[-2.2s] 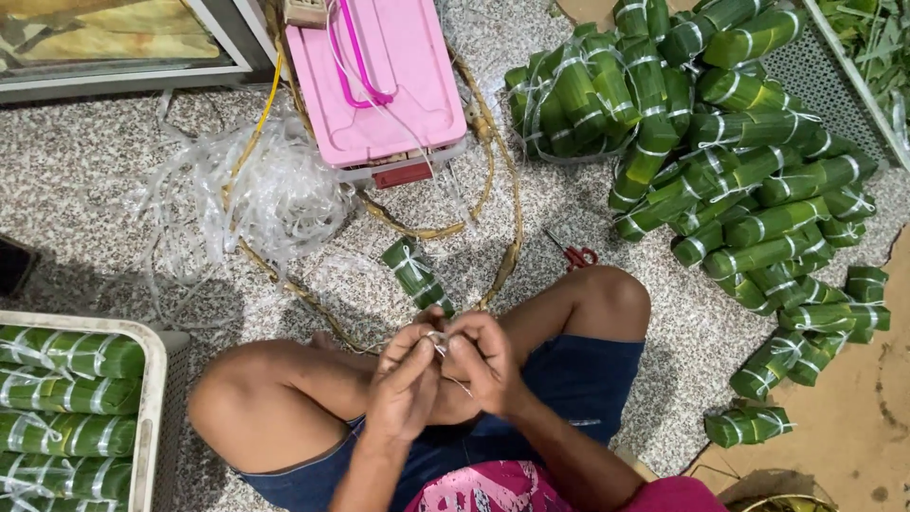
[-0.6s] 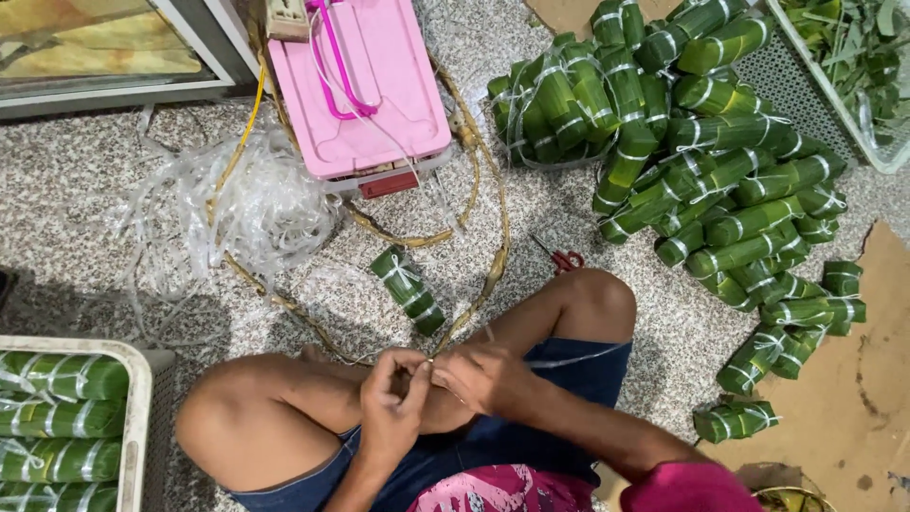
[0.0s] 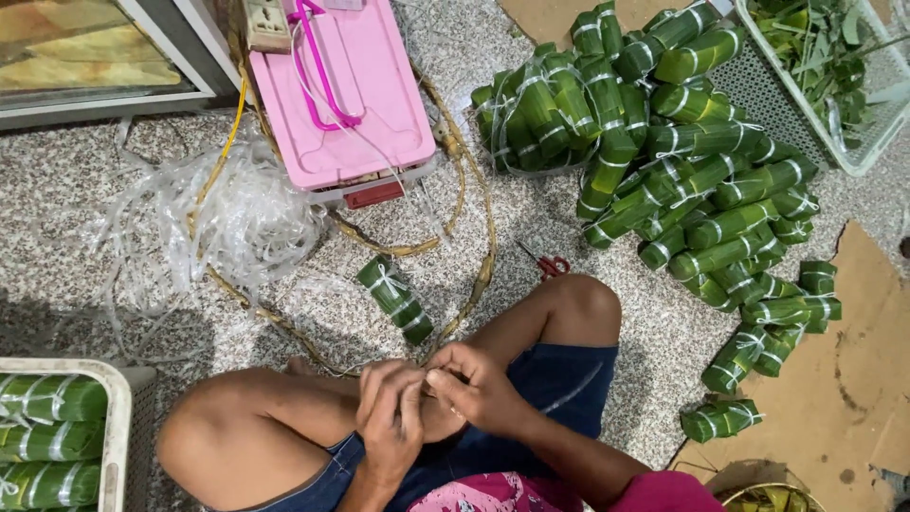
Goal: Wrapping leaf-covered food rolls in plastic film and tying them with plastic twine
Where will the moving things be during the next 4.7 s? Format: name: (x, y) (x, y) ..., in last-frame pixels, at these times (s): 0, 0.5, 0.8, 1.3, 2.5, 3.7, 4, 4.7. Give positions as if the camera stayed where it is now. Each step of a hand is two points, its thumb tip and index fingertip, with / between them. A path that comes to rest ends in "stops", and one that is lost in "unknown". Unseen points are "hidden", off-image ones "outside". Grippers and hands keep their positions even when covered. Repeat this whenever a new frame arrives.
short banana-leaf roll: (394, 299) (394, 299) (394, 299) (394, 299) (394, 299) (415, 319) (427, 368) (409, 372)
strip of clear plastic twine: (428, 373) (448, 394) (438, 388) (431, 378) (472, 359) (490, 328) (452, 390) (441, 371)
left hand: (421, 381)/(421, 374) (443, 394)/(441, 384) (431, 381)/(425, 379) (425, 376)/(420, 369) (445, 396)/(446, 359) (431, 317)/(412, 318) (414, 404)/(422, 351) (388, 369)/(405, 347)
right hand: (434, 382)/(432, 379) (447, 393)/(444, 388) (442, 376)/(439, 367) (439, 374)/(436, 376) (494, 319)/(486, 320) (502, 306)/(483, 307) (459, 346)/(438, 326) (425, 393)/(417, 347)

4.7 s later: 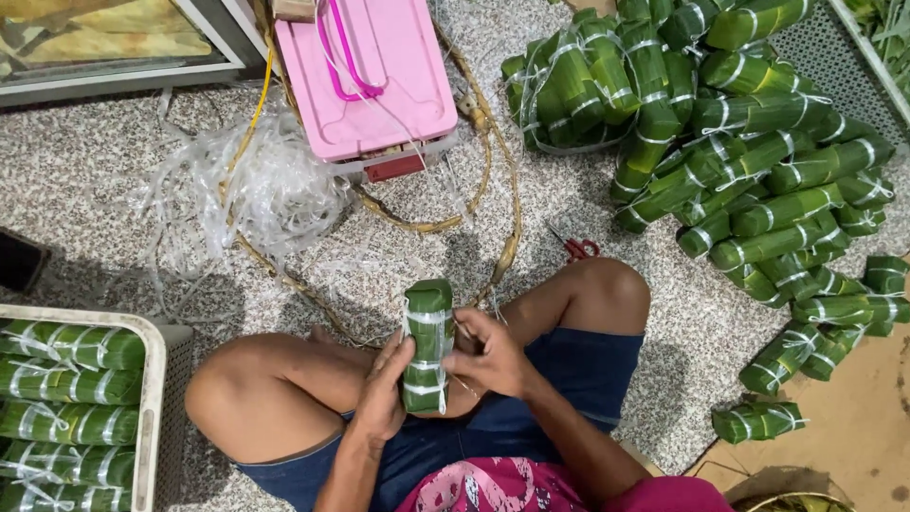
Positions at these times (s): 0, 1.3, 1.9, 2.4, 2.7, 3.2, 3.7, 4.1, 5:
short banana-leaf roll: (428, 347) (434, 347) (431, 332) (437, 325) (440, 331) (461, 405) (403, 347) (410, 332) (419, 299)
strip of clear plastic twine: (462, 348) (464, 365) (456, 363) (456, 362) (456, 357) (445, 353) (443, 346) (431, 309) (424, 293)
left hand: (410, 343)/(428, 323) (433, 359)/(424, 332) (435, 354)/(413, 326) (442, 348)/(412, 326) (446, 358)/(419, 335) (453, 440)/(441, 407) (401, 336)/(417, 345) (406, 331)/(408, 328) (400, 272)/(407, 282)
right hand: (445, 369)/(439, 323) (454, 364)/(454, 342) (455, 355)/(463, 357) (461, 354)/(456, 357) (456, 358)/(463, 358) (455, 392)/(449, 382) (437, 340)/(431, 334) (444, 333)/(440, 334) (423, 311)/(424, 300)

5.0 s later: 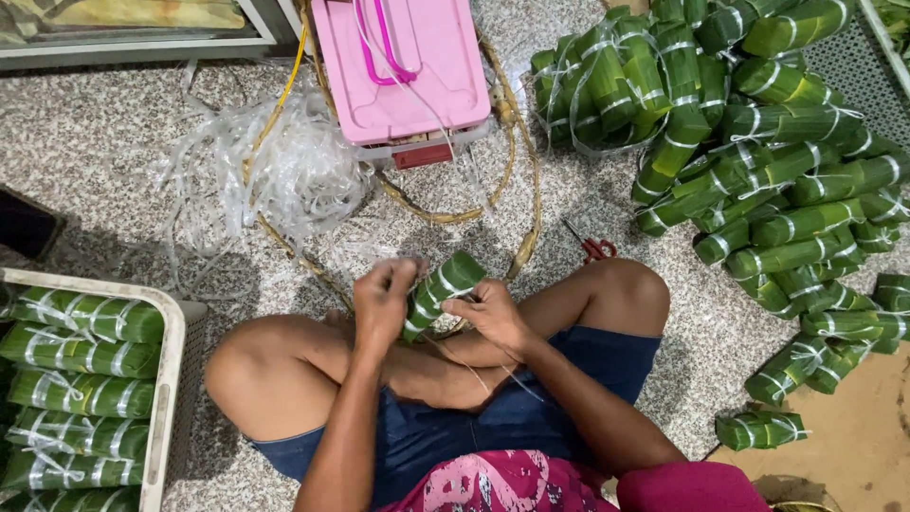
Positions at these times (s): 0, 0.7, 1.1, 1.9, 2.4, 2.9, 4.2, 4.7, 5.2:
short banana-leaf roll: (441, 294) (437, 277) (442, 273) (445, 268) (443, 283) stops
strip of clear plastic twine: (442, 289) (439, 275) (442, 274) (449, 267) (446, 272) (450, 275) (453, 300) (438, 289) (426, 287)
left hand: (421, 266)/(426, 276) (398, 229)/(404, 241) (398, 227)/(400, 236) (402, 225)/(402, 232) (413, 248)/(420, 257) (452, 272)/(452, 274) (445, 290)/(450, 288) (443, 280)/(439, 282) (430, 272)/(423, 277)
right hand: (440, 306)/(441, 295) (431, 287)/(451, 293) (440, 282)/(454, 297) (444, 280)/(458, 297) (453, 272)/(477, 291) (457, 268)/(460, 276) (468, 261)/(458, 253) (462, 271)/(459, 269) (462, 264)/(456, 261)

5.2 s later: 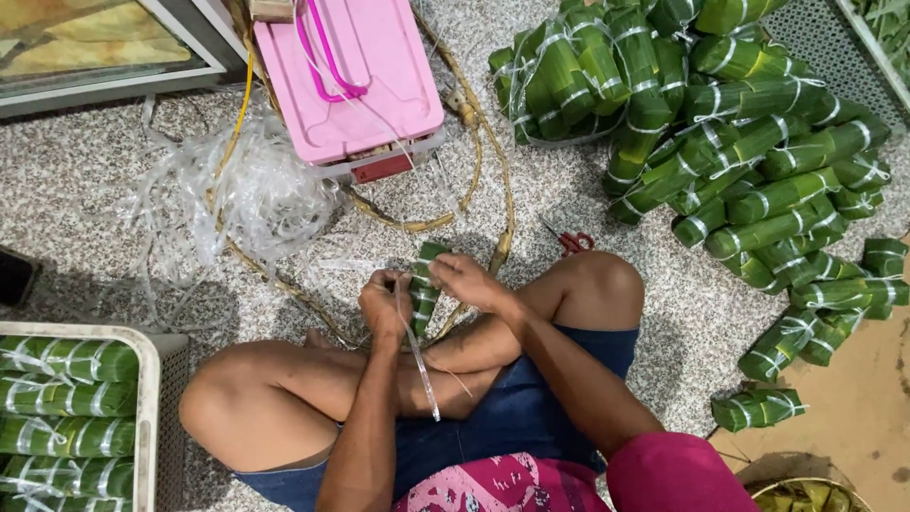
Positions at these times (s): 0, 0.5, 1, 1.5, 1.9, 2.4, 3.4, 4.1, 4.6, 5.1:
strip of clear plastic twine: (404, 290) (407, 290) (410, 287) (427, 290) (431, 288) (428, 280) (431, 273) (430, 278) (429, 277) (435, 267)
left hand: (407, 276)/(401, 281) (417, 281)/(412, 281) (420, 277)/(422, 278) (428, 281)/(426, 281) (428, 275)/(426, 275) (438, 284)/(438, 282) (431, 284)/(423, 277) (426, 281)/(426, 281) (431, 285)/(429, 283) (428, 291)/(425, 284)
right hand: (435, 264)/(432, 262) (435, 271)/(443, 288) (439, 274)/(440, 284) (437, 276)/(445, 288) (441, 272)/(438, 271) (433, 261)/(435, 267) (437, 275)/(438, 275) (441, 275)/(435, 276) (438, 272)/(433, 274) (444, 268)/(444, 262)

